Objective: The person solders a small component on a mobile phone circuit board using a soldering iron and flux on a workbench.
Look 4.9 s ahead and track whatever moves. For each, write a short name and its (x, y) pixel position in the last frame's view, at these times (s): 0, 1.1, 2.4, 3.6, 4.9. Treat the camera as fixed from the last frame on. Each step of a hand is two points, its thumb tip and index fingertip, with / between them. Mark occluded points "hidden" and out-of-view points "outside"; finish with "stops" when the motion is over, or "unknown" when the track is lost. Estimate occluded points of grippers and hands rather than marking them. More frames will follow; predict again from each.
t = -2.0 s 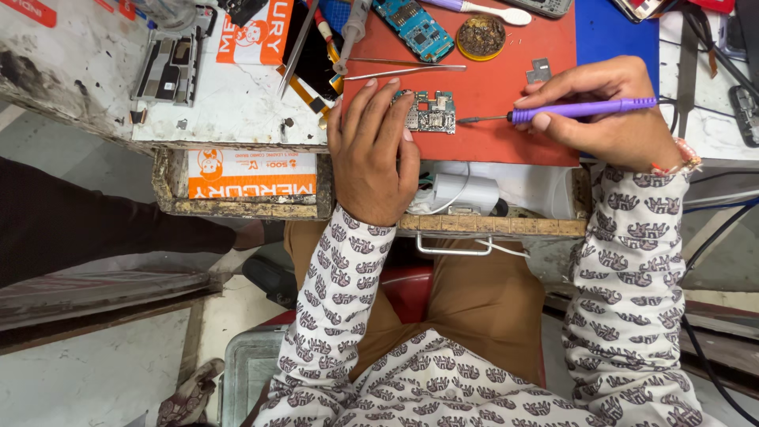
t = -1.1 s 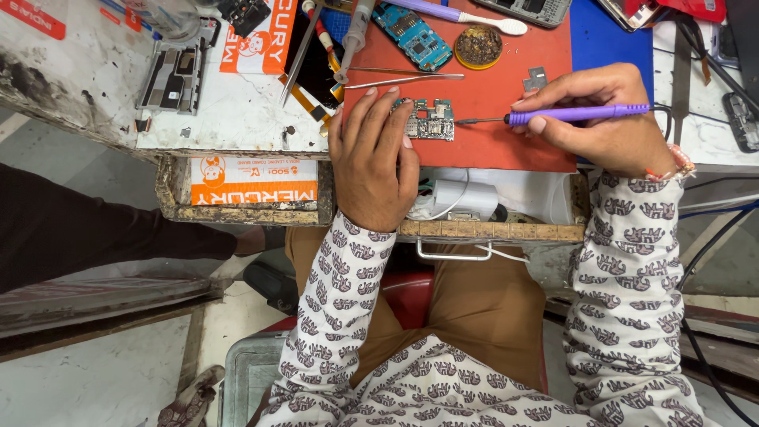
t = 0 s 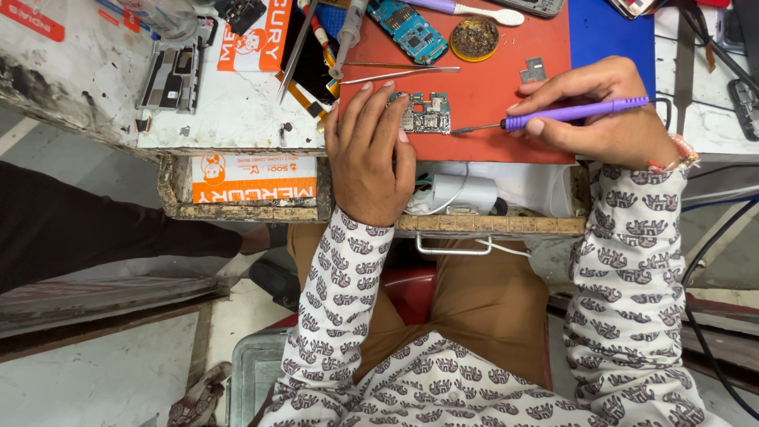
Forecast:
purple soldering iron: (551, 116) (568, 90) (554, 110) (524, 152) (520, 150)
left hand: (399, 136)/(400, 96) (439, 146)/(394, 91) (439, 152)/(407, 108) (433, 154)/(414, 97) (424, 152)/(418, 106)
right hand: (529, 125)/(522, 111) (548, 92)/(540, 75) (534, 94)/(540, 74) (503, 151)/(507, 121) (503, 140)/(504, 124)

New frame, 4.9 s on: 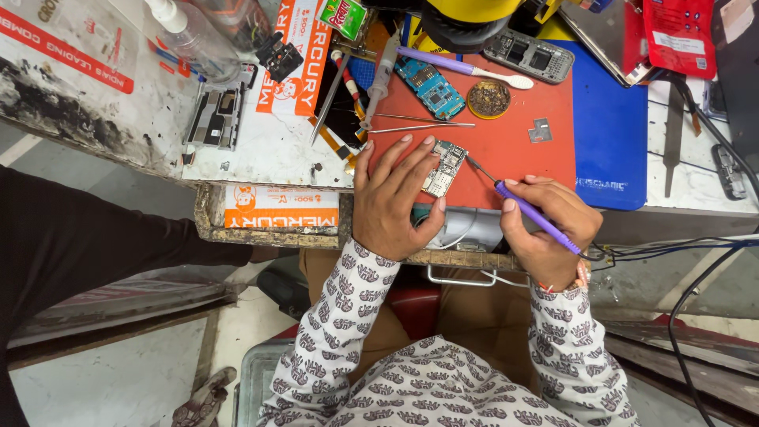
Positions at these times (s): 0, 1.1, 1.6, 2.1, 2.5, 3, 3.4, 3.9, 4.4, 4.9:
purple soldering iron: (524, 206) (529, 213) (527, 214) (524, 212) (528, 210) (523, 212) (524, 209) (527, 212) (540, 220) (544, 227)
phone circuit board with silver shields: (441, 168) (438, 179) (442, 178) (442, 174) (442, 173) (437, 177) (437, 176) (437, 176) (466, 174) (475, 173)
left hand: (438, 200)/(434, 159) (433, 211)/(432, 163) (432, 211)/(432, 164) (433, 207)/(434, 164) (435, 205)/(436, 160) (435, 207)/(434, 160) (402, 208)/(382, 164) (405, 233)/(380, 179) (462, 191)/(453, 144) (458, 195)/(455, 145)
right hand: (509, 196)/(511, 182) (512, 202)/(518, 187) (513, 203)/(518, 189) (511, 203)/(513, 190) (510, 201)/(512, 186) (506, 201)/(510, 185) (509, 198)/(512, 181) (514, 199)/(518, 183) (518, 200)/(525, 194) (520, 207)/(527, 196)

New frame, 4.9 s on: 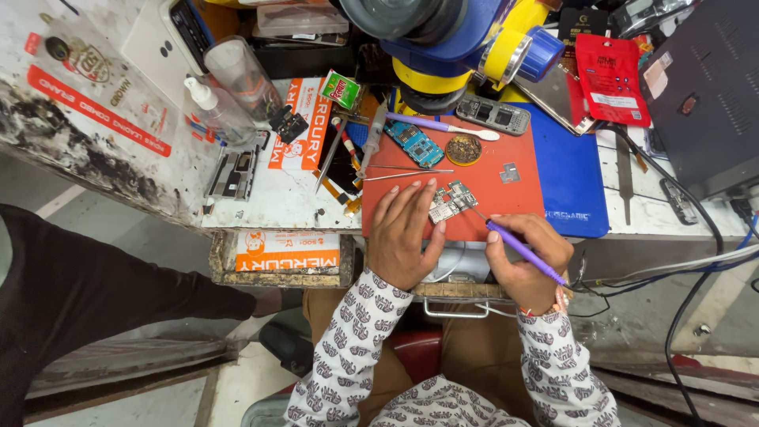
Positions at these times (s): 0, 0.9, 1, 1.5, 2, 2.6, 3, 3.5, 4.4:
left hand: (439, 223)/(431, 180) (437, 226)/(434, 187) (437, 224)/(437, 188) (433, 228)/(407, 182) (422, 226)/(421, 199) (415, 214)/(376, 179) (432, 223)/(416, 180) (432, 220)/(417, 179) (428, 218)/(406, 176)

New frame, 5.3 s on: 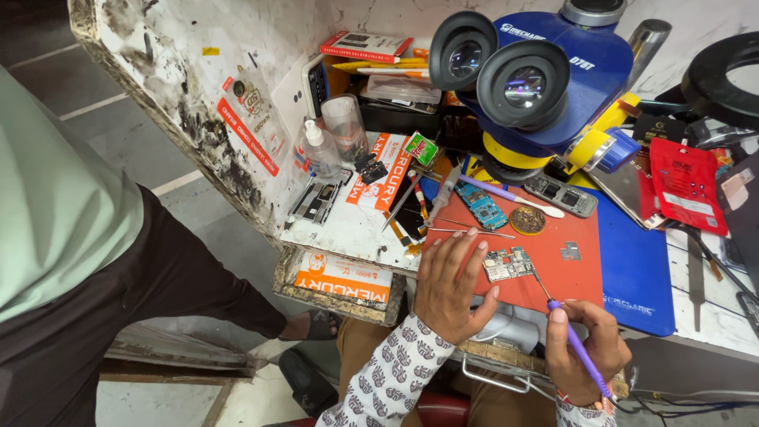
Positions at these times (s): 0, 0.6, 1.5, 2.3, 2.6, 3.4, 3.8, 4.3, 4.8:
left hand: (493, 288)/(484, 243) (502, 312)/(488, 261) (486, 286)/(483, 246) (491, 293)/(487, 252) (493, 291)/(490, 252) (496, 295)/(493, 264) (497, 296)/(494, 273) (500, 296)/(497, 273) unknown
right hand: (559, 301)/(575, 293) (572, 301)/(578, 296) (558, 302)/(569, 299) (555, 308)/(564, 299) (559, 310)/(564, 305) (551, 309)/(559, 305) stops

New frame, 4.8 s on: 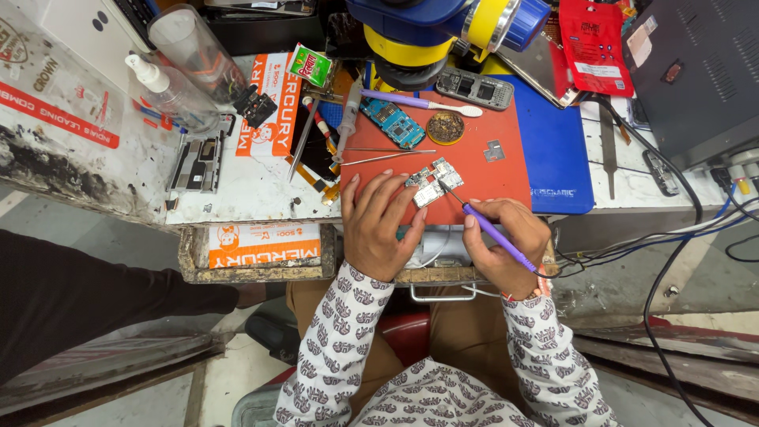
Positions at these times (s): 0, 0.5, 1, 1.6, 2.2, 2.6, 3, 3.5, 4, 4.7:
right hand: (469, 214)/(479, 210) (472, 213)/(482, 210) (474, 213)/(483, 210) (474, 212)/(483, 205) (475, 211)/(484, 204) (475, 215)/(484, 208) (473, 210)/(482, 204) (474, 211)/(483, 205) (477, 208)/(486, 202) (476, 202)/(483, 193)

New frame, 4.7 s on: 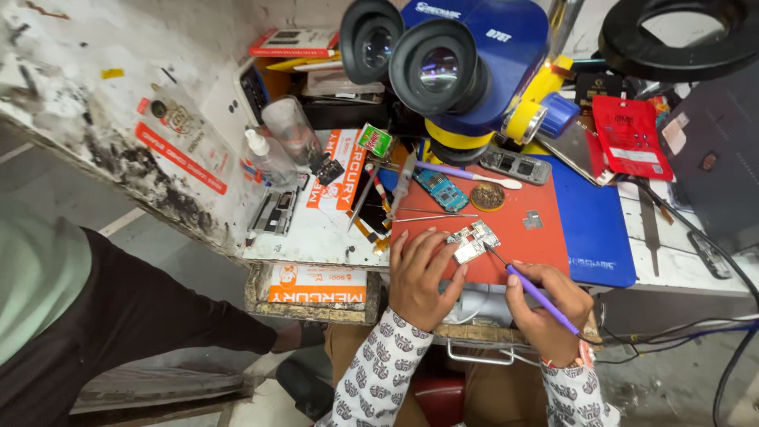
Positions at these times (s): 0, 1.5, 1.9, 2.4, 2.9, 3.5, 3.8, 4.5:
purple soldering iron: (531, 288) (538, 294) (539, 287) (545, 301) (538, 297) (532, 293) stops
phone circuit board with silver shields: (472, 242) (470, 248) (452, 228) (470, 252) stops
left hand: (464, 267)/(455, 244) (467, 271)/(436, 233) (450, 237)/(436, 231) (474, 281)/(434, 233) (460, 269)/(445, 238) stops
right hand: (514, 271)/(520, 263) (521, 276)/(527, 266) (529, 275)/(534, 262) (529, 284)/(541, 271) (517, 279)/(524, 273) (513, 281)/(521, 274) stops

